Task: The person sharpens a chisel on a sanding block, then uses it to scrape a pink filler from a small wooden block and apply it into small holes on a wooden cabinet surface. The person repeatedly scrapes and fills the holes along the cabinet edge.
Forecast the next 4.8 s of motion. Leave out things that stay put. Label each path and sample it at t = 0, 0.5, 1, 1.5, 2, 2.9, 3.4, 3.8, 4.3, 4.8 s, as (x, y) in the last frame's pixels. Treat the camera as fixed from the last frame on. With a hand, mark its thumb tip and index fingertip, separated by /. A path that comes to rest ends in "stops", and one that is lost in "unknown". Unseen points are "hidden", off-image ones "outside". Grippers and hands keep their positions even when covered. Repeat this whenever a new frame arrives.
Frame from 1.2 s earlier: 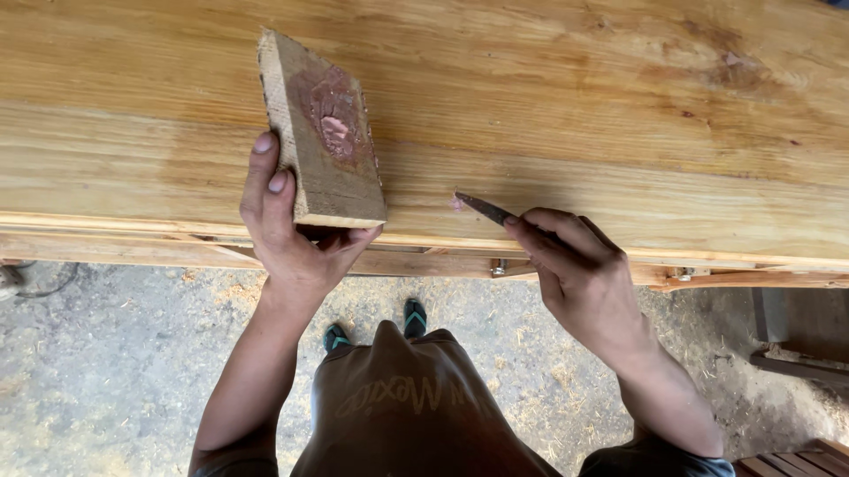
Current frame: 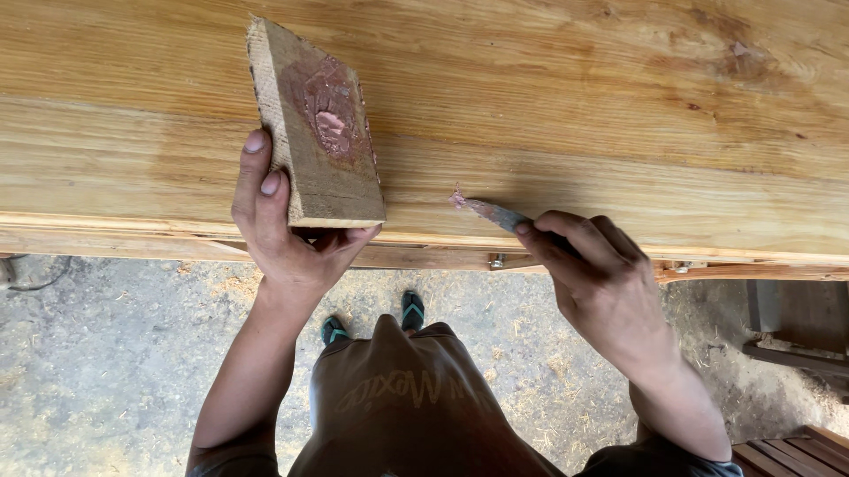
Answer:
small wooden block with pink filler: (320, 130) (315, 131) (321, 148) (321, 157) (341, 162) (315, 111) (310, 108) stops
thin metal chisel blade: (512, 223) (507, 220) (512, 231) (419, 204) (493, 220) (466, 226) (454, 216) (441, 219) (439, 214) (439, 209)
left hand: (387, 202)/(273, 183) (385, 202)/(272, 181) (387, 223)/(271, 204) (378, 218)/(269, 216) (391, 232)/(301, 210) (346, 188)/(274, 122) (344, 188)/(250, 112) (342, 192)/(247, 111) (339, 199)/(243, 112) (341, 194)/(238, 107)
right hand: (549, 249)/(521, 232) (558, 244)/(525, 229) (542, 270)/(527, 244) (452, 244)/(436, 205) (499, 247)/(504, 218) (477, 266)/(472, 232) (466, 246)/(454, 221) (444, 250)/(443, 227) (439, 263)/(436, 215) (443, 250)/(434, 215)

